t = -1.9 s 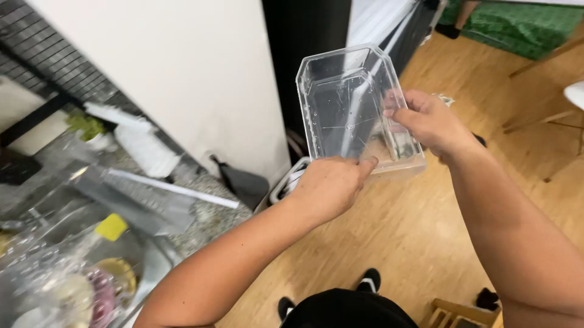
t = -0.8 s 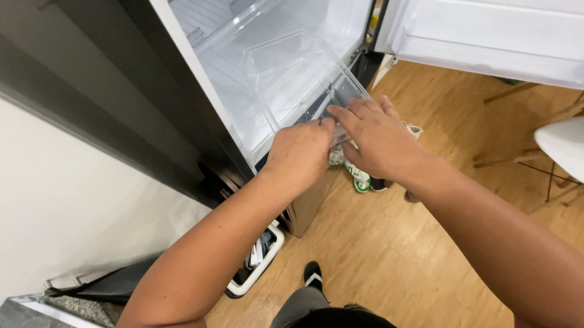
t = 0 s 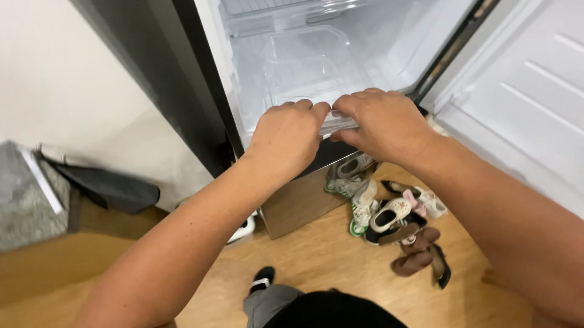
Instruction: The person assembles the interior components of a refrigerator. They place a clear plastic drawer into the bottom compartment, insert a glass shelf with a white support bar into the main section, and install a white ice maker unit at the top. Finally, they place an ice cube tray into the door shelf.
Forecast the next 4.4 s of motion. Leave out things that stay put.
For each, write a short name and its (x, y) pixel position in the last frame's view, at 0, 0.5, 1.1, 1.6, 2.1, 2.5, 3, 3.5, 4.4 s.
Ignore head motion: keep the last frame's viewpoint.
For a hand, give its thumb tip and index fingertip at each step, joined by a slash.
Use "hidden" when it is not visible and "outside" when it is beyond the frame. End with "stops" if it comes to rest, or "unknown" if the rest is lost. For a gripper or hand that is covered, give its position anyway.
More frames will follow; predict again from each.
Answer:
small clear plastic bin: (310, 77) (324, 67) (321, 76) (305, 65) (293, 55) (302, 57) (324, 70) (323, 69) (333, 69)
left hand: (311, 132)/(317, 117) (327, 118)/(338, 90) (327, 113)/(340, 82) (294, 100)/(309, 65) (288, 93)/(298, 50) (301, 93)/(310, 57) (333, 119)/(333, 90) (335, 123)/(336, 99) (331, 121)/(334, 95)
right hand: (342, 137)/(341, 112) (349, 119)/(350, 100) (351, 101)/(351, 77) (324, 88)/(319, 61) (318, 70)/(310, 48) (331, 84)/(324, 64) (356, 109)/(346, 87) (369, 112)/(363, 77) (371, 98)/(368, 84)

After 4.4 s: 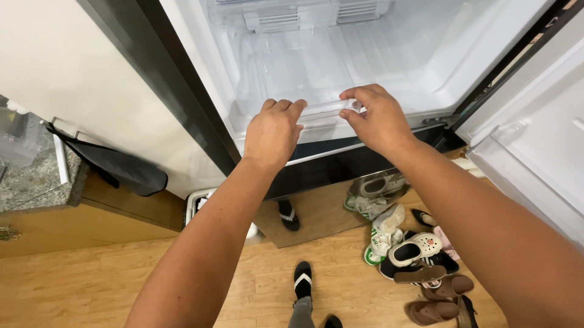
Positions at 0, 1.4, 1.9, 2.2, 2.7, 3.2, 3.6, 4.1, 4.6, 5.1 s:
small clear plastic bin: (303, 77) (329, 39) (317, 12) (317, 11) (304, 9) (305, 15) (290, 14) (290, 14) hidden hidden
left hand: (298, 131)/(302, 104) (310, 102)/(318, 53) (283, 56)/(286, 10) (281, 42)/outside (271, 26)/(269, 9) (275, 24)/(270, 3) (278, 50)/outside (162, 130)/(130, 67) outside outside
right hand: (342, 113)/(342, 98) (385, 74)/(391, 45) (348, 26)/(350, 6) (342, 18)/(344, 5) (337, 5)/(338, 10) (332, 10)/(334, 20) (312, 31)/outside (189, 136)/(166, 97) outside outside

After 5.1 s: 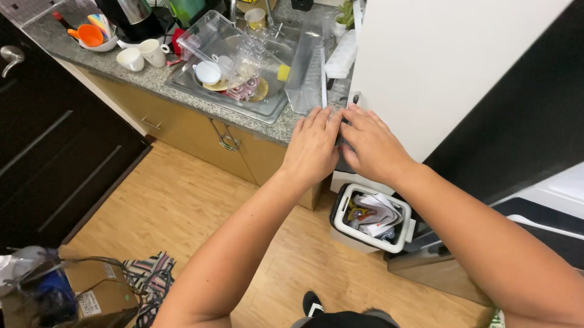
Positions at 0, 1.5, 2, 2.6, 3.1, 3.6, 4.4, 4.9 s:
long clear slotted fridge tray: (308, 66) (304, 42) (302, 54) (297, 61) (298, 59) stops
left hand: (333, 145)/(337, 111) (301, 58)/(297, 41) (299, 71)/(301, 73) (285, 68)/(292, 66) (283, 65)/(292, 65) (294, 77)/(298, 76) (294, 74)/(298, 74) (287, 51)/(294, 58)
right hand: (345, 149)/(340, 124) (292, 76)/(302, 67) (291, 77)/(293, 77) (303, 57)/(320, 62) (304, 51)/(303, 55) (291, 32)/(301, 36) (286, 27)/(303, 32) (300, 44)/(302, 42)

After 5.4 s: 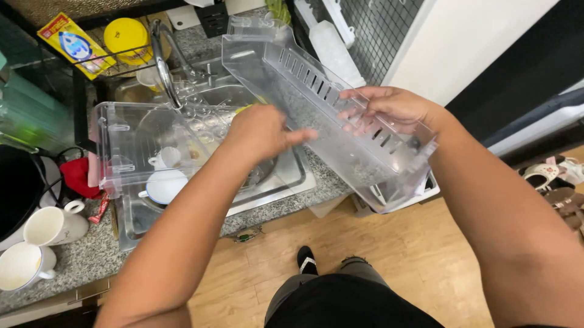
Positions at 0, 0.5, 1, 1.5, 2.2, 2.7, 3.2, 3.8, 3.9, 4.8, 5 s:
long clear slotted fridge tray: (327, 117) (406, 162) (539, 261) outside outside outside outside outside outside (577, 231) (572, 223)
lower refrigerator door: (538, 148) (538, 148) (538, 148) (538, 148) outside outside outside outside stops
left hand: (314, 142)/(275, 138) (357, 173)/(379, 164) (478, 257)/(494, 246) outside outside outside outside outside outside (560, 219)/(560, 213) (556, 211)/(557, 205)
right hand: (368, 114)/(341, 98) (454, 158)/(419, 137) outside/(549, 221) outside outside outside outside outside outside (580, 245)/outside (582, 241)/(578, 240)

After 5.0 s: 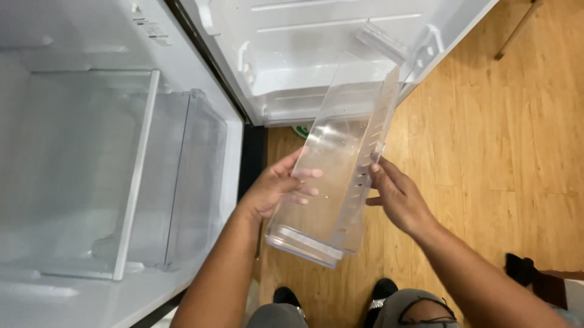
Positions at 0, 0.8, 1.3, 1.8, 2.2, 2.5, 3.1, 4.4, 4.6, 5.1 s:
long clear slotted fridge tray: (339, 155) (320, 140) (336, 101) (340, 75) (341, 74) (346, 66) (341, 113) (339, 94) (349, 92) (348, 77)
left hand: (305, 177)/(301, 148) (280, 157)/(293, 131) (231, 129)/(246, 123) (266, 119)/(269, 115) (259, 110)/(271, 112) (263, 111)/(269, 112) (238, 123)/(292, 123) (359, 111)/(313, 103) (345, 115)/(323, 108) (306, 101)/(306, 104)
right hand: (375, 168)/(373, 155) (380, 122)/(387, 101) (377, 112)/(389, 98) (375, 96)/(393, 87) (376, 91)/(391, 83) (384, 86)/(393, 86) (397, 83)/(397, 87) (394, 126)/(382, 109) (400, 114)/(387, 103) (394, 94)/(382, 88)

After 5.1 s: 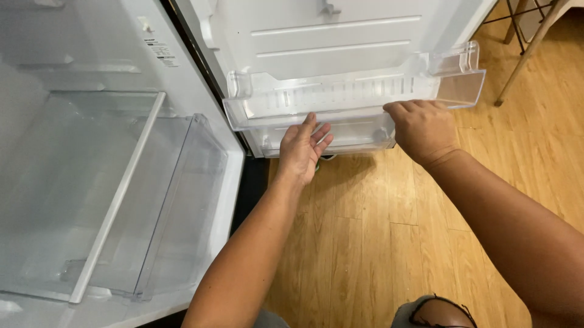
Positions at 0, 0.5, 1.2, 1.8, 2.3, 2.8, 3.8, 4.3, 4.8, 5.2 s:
long clear slotted fridge tray: (354, 96) (348, 72) (338, 110) (245, 155) (197, 158) (104, 146) (89, 159) (87, 169) (85, 170) (49, 141)
left hand: (311, 116)/(311, 123) (309, 107)/(292, 104) (276, 138)/(275, 144) (203, 173)/(195, 154) (132, 179)/(158, 169) (222, 229)/(218, 223) (84, 207)/(79, 197) (70, 224)/(74, 212) (82, 209)/(84, 198) (37, 201)/(25, 180)
right hand: (400, 114)/(388, 108) (393, 78)/(386, 84) (378, 125)/(363, 124) (280, 138)/(283, 127) (200, 134)/(202, 138) (98, 164)/(152, 118) (91, 163)/(144, 146) (133, 150)/(107, 135) (121, 146)/(113, 137) (102, 122)/(93, 108)

